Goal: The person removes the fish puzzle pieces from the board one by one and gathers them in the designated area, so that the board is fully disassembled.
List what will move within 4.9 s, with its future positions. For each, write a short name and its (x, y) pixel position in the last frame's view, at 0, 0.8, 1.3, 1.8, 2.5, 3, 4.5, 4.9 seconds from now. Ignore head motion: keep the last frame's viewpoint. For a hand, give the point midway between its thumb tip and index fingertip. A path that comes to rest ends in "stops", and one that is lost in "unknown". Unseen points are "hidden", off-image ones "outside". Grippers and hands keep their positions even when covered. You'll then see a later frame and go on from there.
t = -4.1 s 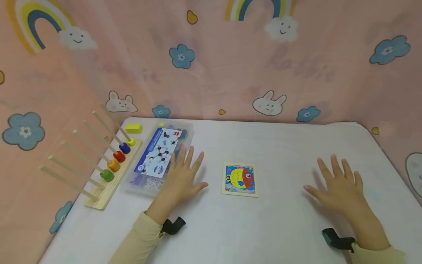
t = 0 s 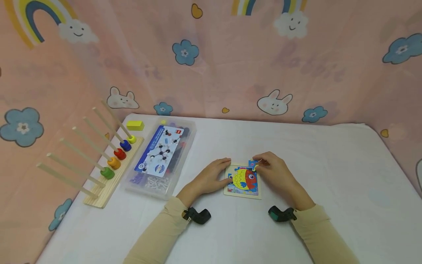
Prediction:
blue and yellow corner puzzle piece: (253, 165) (278, 163) stops
right hand: (260, 162) (286, 161) (286, 161) (287, 158) (275, 159) (256, 166) (248, 171) (248, 170)

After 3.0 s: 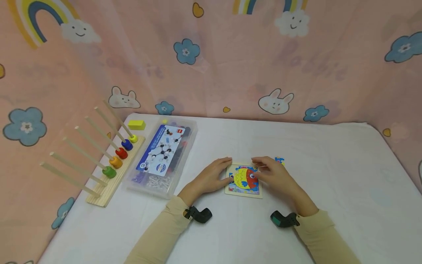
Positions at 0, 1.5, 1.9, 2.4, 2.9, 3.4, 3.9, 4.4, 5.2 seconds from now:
yellow, red and blue edge puzzle piece: (243, 170) (243, 170) (243, 169) (243, 169) (244, 169) (249, 166) (273, 163) (293, 162) (295, 164)
right hand: (258, 166) (249, 170) (249, 169) (249, 168) (251, 167) (256, 165) (281, 161) (300, 160) (303, 162)

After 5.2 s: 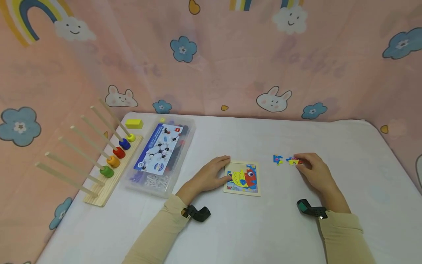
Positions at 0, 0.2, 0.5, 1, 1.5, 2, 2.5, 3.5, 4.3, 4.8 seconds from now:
blue and red corner puzzle piece: (251, 169) (251, 169) (251, 169) (251, 169) (251, 169) (251, 169) (251, 169) (251, 170) (253, 168) (259, 162)
right hand: (301, 160) (301, 159) (302, 158) (297, 156) (283, 158) (264, 165) (255, 170) (255, 170) (258, 166) (265, 161)

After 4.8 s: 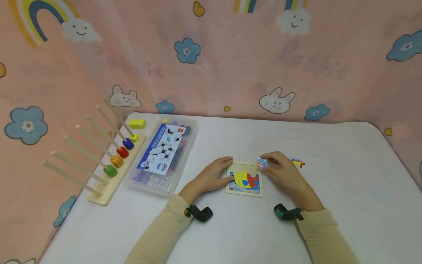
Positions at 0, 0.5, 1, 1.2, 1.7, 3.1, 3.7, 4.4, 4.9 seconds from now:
blue and red corner puzzle piece: (262, 164) (287, 163) (310, 165) stops
right hand: (267, 162) (292, 160) (316, 162) (319, 163) (320, 163) (276, 165) (243, 173) (238, 176) (239, 176)

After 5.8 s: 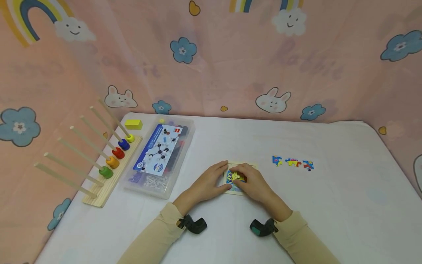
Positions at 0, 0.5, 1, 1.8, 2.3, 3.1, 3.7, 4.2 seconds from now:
fish tail puzzle piece: (233, 176) (234, 174) (255, 172) (279, 174) stops
right hand: (237, 175) (238, 172) (258, 172) (281, 174) (282, 174) (283, 171) (263, 174) (246, 175)

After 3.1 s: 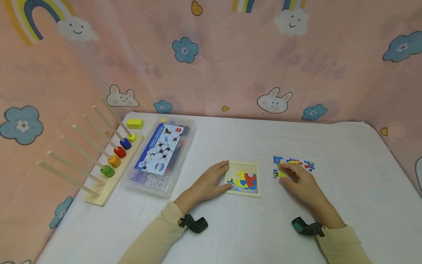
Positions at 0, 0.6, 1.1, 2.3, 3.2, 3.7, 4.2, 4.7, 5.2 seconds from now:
yellow fish body puzzle piece: (242, 178) (242, 178) (242, 178) (242, 177) (244, 175) (253, 173) (281, 174) (294, 177) (296, 177)
right hand: (284, 171) (264, 174) (247, 175) (248, 175) (250, 172) (259, 170) (287, 171) (300, 174) (302, 176)

